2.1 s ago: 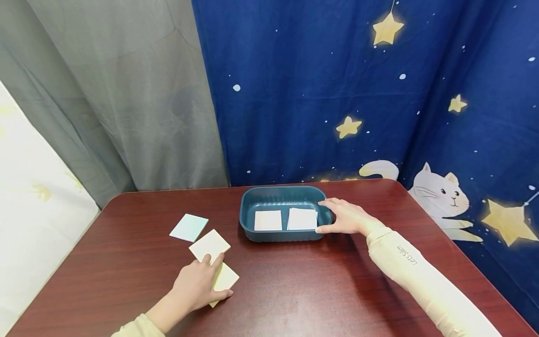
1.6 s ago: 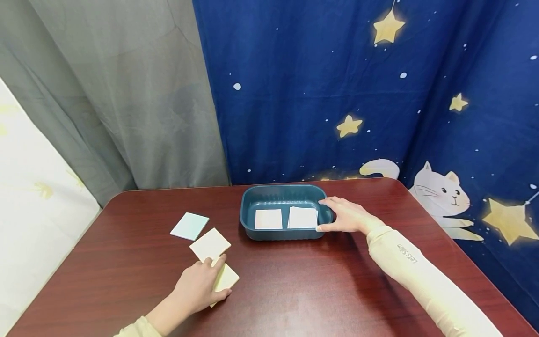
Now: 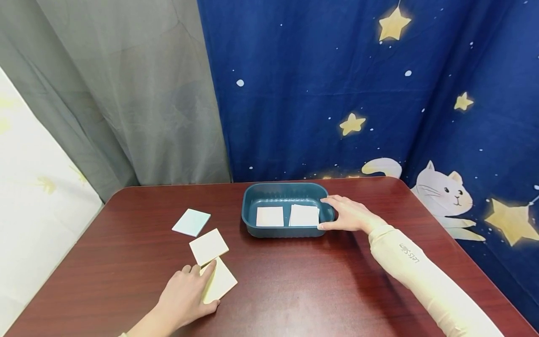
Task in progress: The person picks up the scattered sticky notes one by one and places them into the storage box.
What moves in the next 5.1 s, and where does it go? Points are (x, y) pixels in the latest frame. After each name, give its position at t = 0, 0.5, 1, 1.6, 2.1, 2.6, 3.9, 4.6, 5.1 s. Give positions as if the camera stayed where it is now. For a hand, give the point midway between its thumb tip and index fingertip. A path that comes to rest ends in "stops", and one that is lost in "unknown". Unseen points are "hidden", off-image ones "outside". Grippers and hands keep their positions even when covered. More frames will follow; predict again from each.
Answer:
yellow sticky note pad: (217, 280) (217, 273) (225, 247) (243, 216) (253, 206) (258, 201) (269, 209) (269, 212) (270, 216)
left hand: (211, 283) (211, 272) (220, 248) (237, 216) (247, 206) (252, 203) (263, 211) (264, 213) (263, 218)

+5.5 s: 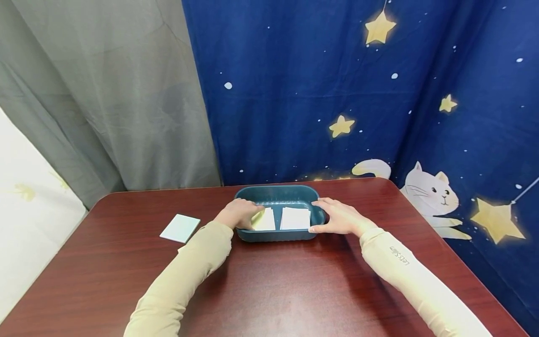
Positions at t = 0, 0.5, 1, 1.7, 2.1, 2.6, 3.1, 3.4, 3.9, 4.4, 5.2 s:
left hand: (254, 221) (255, 222) (261, 214) (256, 202) (245, 206) (224, 212) (213, 224) (210, 231) (206, 241) (202, 248) (197, 255)

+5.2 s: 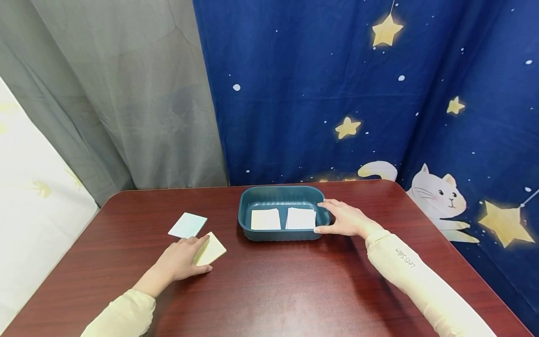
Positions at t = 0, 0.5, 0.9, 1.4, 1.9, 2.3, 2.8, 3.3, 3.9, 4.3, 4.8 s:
yellow sticky note pad: (208, 250) (209, 249) (208, 249) (208, 251) (207, 250) (207, 242) (211, 231) (223, 217) (243, 209) (255, 205) (263, 206)
left hand: (204, 252) (204, 251) (203, 251) (202, 250) (201, 249) (201, 241) (204, 229) (216, 215) (238, 208) (249, 204) (256, 206)

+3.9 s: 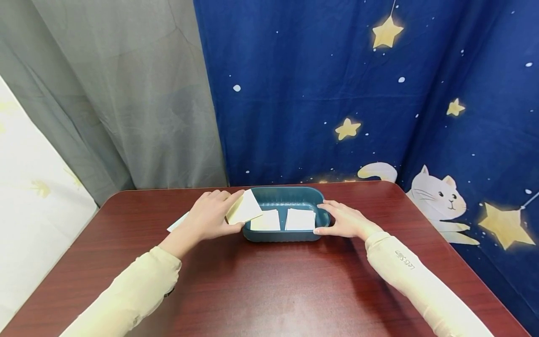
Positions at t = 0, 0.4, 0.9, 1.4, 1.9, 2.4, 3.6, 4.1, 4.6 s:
yellow sticky note pad: (243, 209) (255, 205) (262, 206) (264, 210) (266, 213) (267, 216) (266, 219) stops
left hand: (238, 208) (249, 205) (256, 206) (259, 210) (261, 212) (263, 215) (260, 220) stops

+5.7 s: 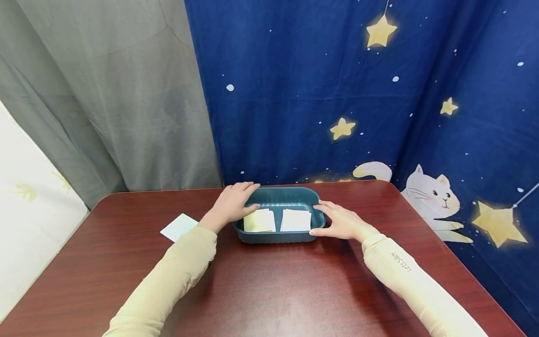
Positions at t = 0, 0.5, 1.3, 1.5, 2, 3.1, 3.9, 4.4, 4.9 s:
left hand: (254, 196) (217, 178) (180, 190) (180, 199) (183, 217) (180, 227) stops

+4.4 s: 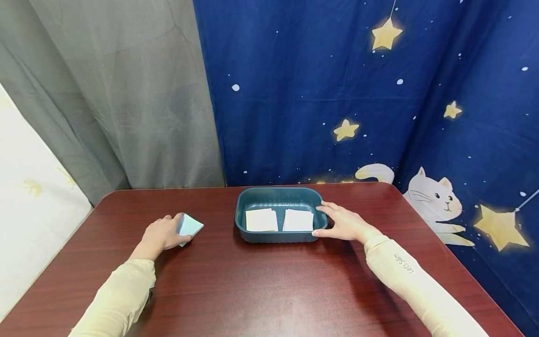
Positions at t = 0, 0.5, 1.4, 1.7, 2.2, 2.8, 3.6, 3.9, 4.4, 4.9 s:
light blue sticky note pad: (188, 227) (188, 227) (187, 229) (188, 228) (191, 223) (199, 209) (229, 191) (241, 191) (256, 195) (263, 205)
left hand: (181, 227) (181, 225) (181, 230) (182, 227) (186, 221) (194, 207) (224, 191) (236, 190) (252, 195) (260, 204)

